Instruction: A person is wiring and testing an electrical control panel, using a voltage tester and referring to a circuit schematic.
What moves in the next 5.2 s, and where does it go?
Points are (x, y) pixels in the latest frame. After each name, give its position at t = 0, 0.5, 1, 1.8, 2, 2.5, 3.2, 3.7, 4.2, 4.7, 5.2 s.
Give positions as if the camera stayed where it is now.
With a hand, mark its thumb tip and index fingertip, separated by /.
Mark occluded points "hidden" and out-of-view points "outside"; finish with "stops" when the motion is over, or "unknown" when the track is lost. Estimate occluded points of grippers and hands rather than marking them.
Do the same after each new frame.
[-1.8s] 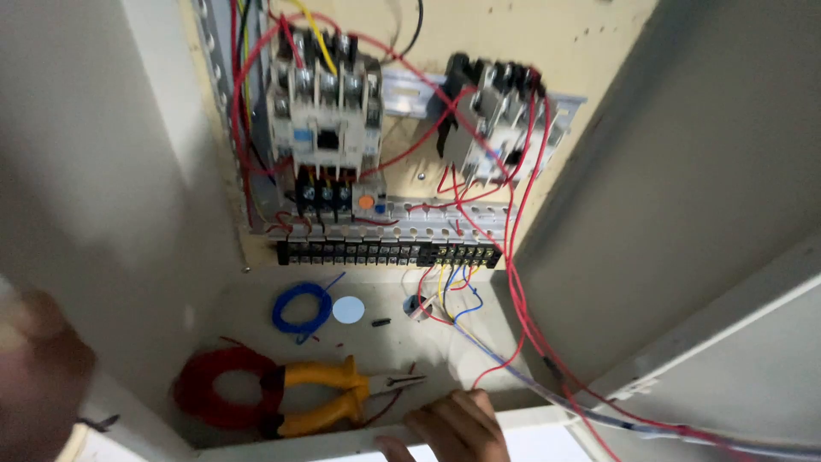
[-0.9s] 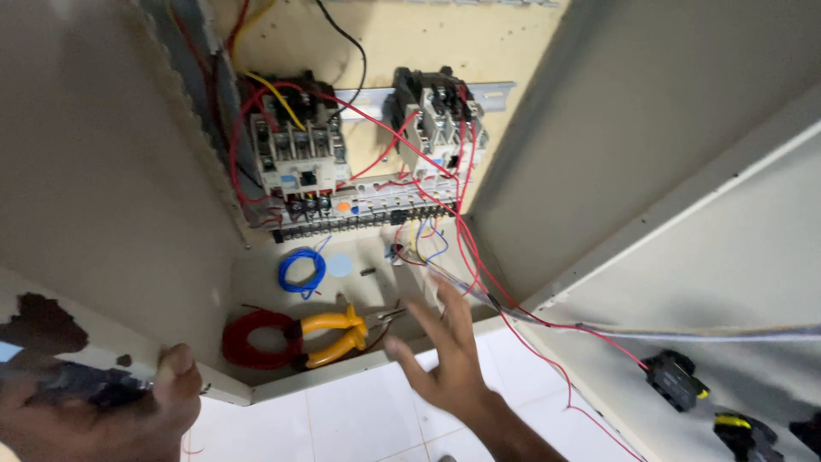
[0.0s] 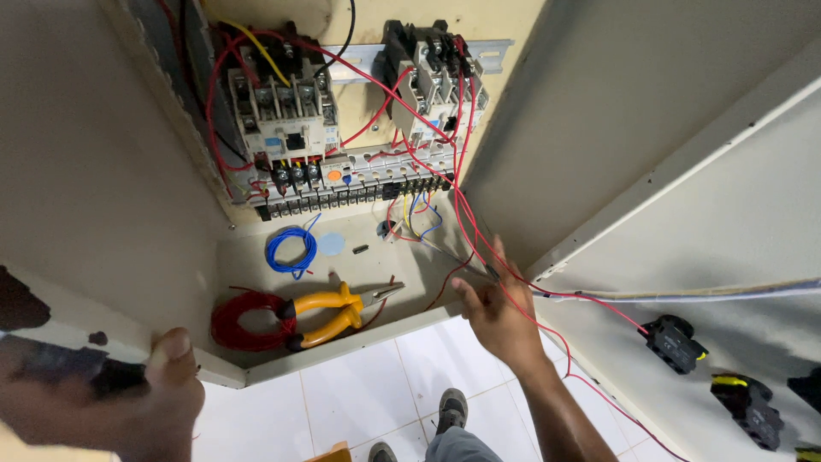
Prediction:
clear-handled voltage tester screwdriver: (77, 367) (371, 264) (404, 231) (394, 254) (392, 254) (430, 222) (438, 162) (402, 134) (379, 101) (392, 114) (370, 203)
red wire with a free end: (467, 244) (416, 273) (481, 218) (495, 195) (458, 202) (475, 190) (489, 212) (495, 190) (494, 178) (510, 193) (463, 182)
left hand: (173, 346)/(73, 359) (405, 273)/(384, 256) (428, 241)/(418, 237) (409, 255)/(408, 253) (407, 255)/(406, 254) (447, 224)/(440, 221) (461, 138)/(454, 144) (409, 109)/(402, 105) (400, 105)/(387, 103) (454, 145)/(435, 149) (409, 182)/(393, 190)
right hand: (458, 283)/(485, 248) (412, 319)/(405, 319) (462, 251)/(457, 255) (489, 214)/(480, 213) (451, 232)/(436, 228) (479, 216)/(470, 206) (469, 222)/(474, 203) (470, 218)/(472, 199) (471, 220)/(476, 199) (469, 223)/(472, 203) (470, 225)/(468, 207)

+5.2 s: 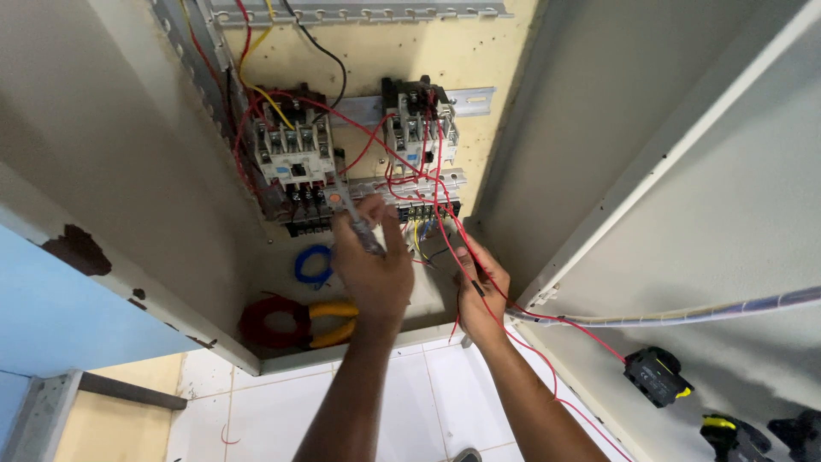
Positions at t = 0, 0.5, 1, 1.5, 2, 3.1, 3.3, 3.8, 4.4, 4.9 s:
clear-handled voltage tester screwdriver: (355, 218) (363, 208) (373, 206) (454, 160) (345, 202) (333, 246) (312, 246) (289, 279) (302, 337) (328, 269)
red wire with a free end: (417, 200) (428, 218) (443, 213) (455, 225) (438, 211) (390, 280) (370, 281) (350, 279) (352, 287) (357, 243)
left hand: (388, 202)/(376, 208) (406, 202)/(394, 210) (415, 201)/(402, 210) (426, 170)/(430, 164) (378, 192)/(364, 181) (379, 262)/(358, 267) (362, 266)/(340, 268) (338, 299)/(307, 306) (341, 341)/(327, 349) (364, 263)/(352, 266)
right hand: (461, 246)/(460, 230) (458, 248)/(458, 231) (479, 246)/(483, 226) (471, 255)/(475, 236) (480, 249)/(483, 230) (422, 303)/(429, 259) (420, 325)/(416, 300) (476, 337)/(467, 313) (398, 275)/(407, 242) (408, 212)/(414, 187)

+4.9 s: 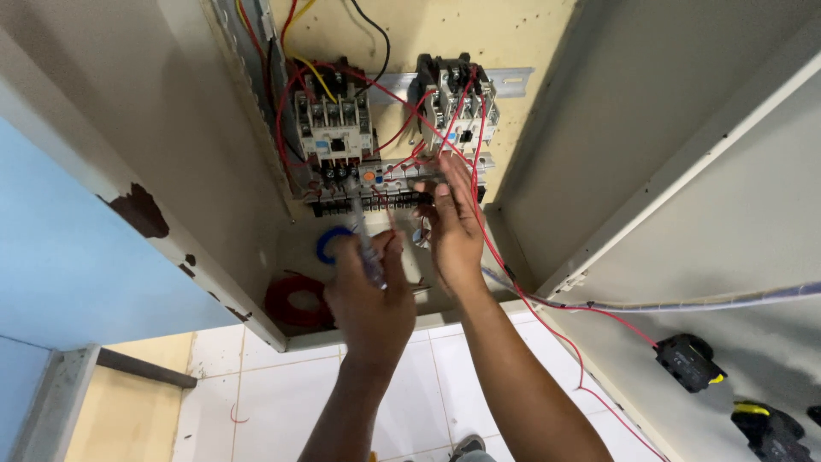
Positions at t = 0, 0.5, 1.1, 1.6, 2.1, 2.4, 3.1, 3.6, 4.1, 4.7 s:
clear-handled voltage tester screwdriver: (364, 241) (422, 160) (424, 260) (408, 262) (393, 233) (394, 232) (413, 242) (408, 231) (405, 239) (437, 264)
red wire with a free end: (390, 218) (438, 170) (494, 164) (451, 215) (414, 248) (420, 242) (436, 232) (443, 241) (449, 242) (458, 247)
left hand: (401, 237)/(388, 240) (426, 182)/(416, 167) (418, 268)/(421, 259) (423, 261)/(415, 269) (406, 231)/(404, 244) (407, 222)/(403, 233) (429, 235)/(421, 239) (420, 227)/(413, 233) (417, 237)/(417, 237) (423, 278)/(434, 254)
right hand: (439, 191)/(444, 165) (446, 176)/(442, 161) (514, 202)/(509, 201) (471, 258)/(469, 252) (449, 289)/(441, 285) (451, 293)/(448, 299) (478, 236)/(472, 232) (483, 200)/(481, 198) (488, 196)/(491, 193) (477, 202)/(483, 201)

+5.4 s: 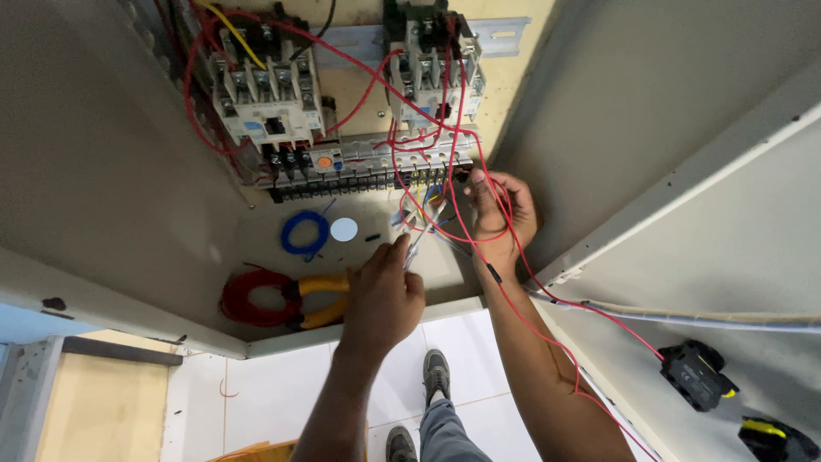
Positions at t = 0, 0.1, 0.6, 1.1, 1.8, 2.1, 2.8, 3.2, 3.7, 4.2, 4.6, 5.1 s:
clear-handled voltage tester screwdriver: (413, 250) (412, 228) (428, 224) (426, 221) (427, 227) (441, 229) (435, 244) (435, 241) (437, 241) (434, 241) (439, 245) (409, 267)
red wire with a free end: (443, 231) (438, 237) (442, 235) (442, 235) (442, 237) (443, 235) (437, 238) (431, 237) (432, 238) (429, 242) (435, 225) (420, 242)
left hand: (404, 266)/(405, 235) (412, 255)/(404, 220) (432, 241)/(419, 222) (430, 235)/(419, 218) (435, 223)/(416, 227) (440, 222)/(458, 237) (437, 212)/(437, 230) (449, 211)/(441, 224) (442, 209)/(441, 224) (427, 213)/(442, 221) (436, 218)/(450, 220) (391, 235)/(423, 238)
right hand: (475, 172)/(486, 175) (471, 174)/(481, 177) (469, 172)/(478, 175) (465, 171)/(474, 174) (464, 173)/(473, 174) (465, 175)/(475, 175) (455, 167)/(463, 169) (448, 168)/(461, 171) (449, 172)/(461, 185) (445, 171)/(456, 179) (462, 178)/(472, 172) (465, 216)/(452, 207)

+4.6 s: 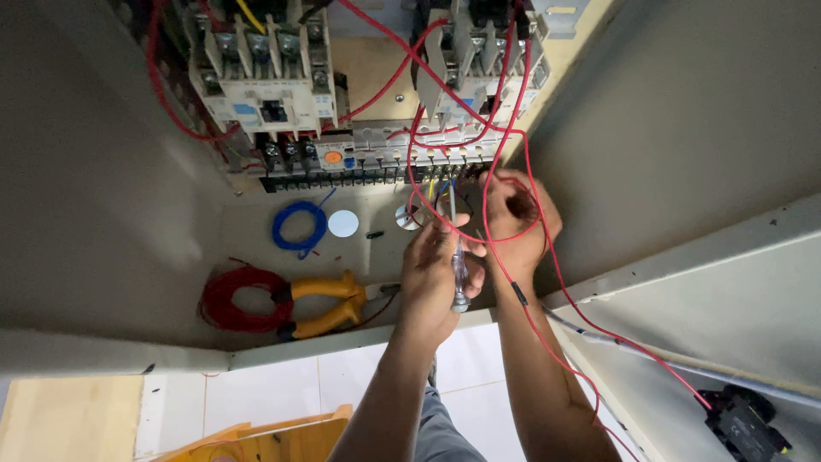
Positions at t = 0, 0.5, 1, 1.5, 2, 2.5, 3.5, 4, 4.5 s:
clear-handled voltage tester screwdriver: (458, 254) (425, 279) (389, 242) (429, 210) (350, 241) (328, 249) (283, 264) stops
red wire with a free end: (449, 226) (434, 246) (409, 214) (442, 210) (458, 172) (445, 174) (457, 180) (457, 177) (447, 183)
left hand: (453, 220)/(467, 222) (403, 237)/(438, 242) (411, 233)/(408, 229) (439, 212)/(437, 217) (346, 270)/(348, 240) (366, 241)/(361, 236) (457, 160)/(460, 158) (453, 157)/(452, 160) (391, 209)/(383, 212)
right hand: (483, 176)/(496, 171) (487, 221)/(473, 209) (467, 270)/(458, 207) (438, 200)/(435, 193) (459, 174)/(450, 184) (446, 185)/(442, 186) (457, 174)/(444, 190) (454, 180)/(444, 184) (452, 181)/(444, 181)

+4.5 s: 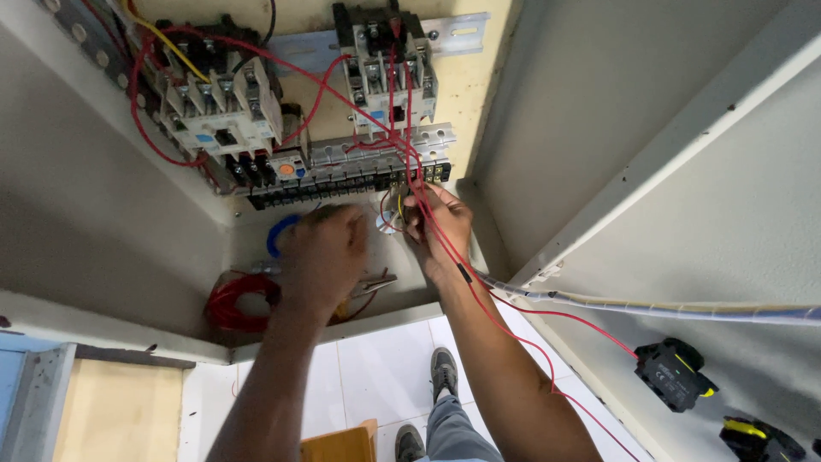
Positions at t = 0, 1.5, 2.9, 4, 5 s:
yellow-handled long-nose pliers: (343, 303) (331, 300) (346, 258) (386, 216) (398, 216)
red wire with a free end: (414, 190) (416, 189) (415, 183) (424, 218) (428, 222)
left hand: (360, 216)/(356, 219) (356, 303)/(355, 280) (351, 279)/(358, 245) (389, 230)/(393, 202) (399, 224)/(400, 208)
right hand: (418, 188)/(412, 188) (414, 187)/(412, 191) (413, 184)/(411, 193) (427, 206)/(419, 211) (419, 209)/(408, 220)

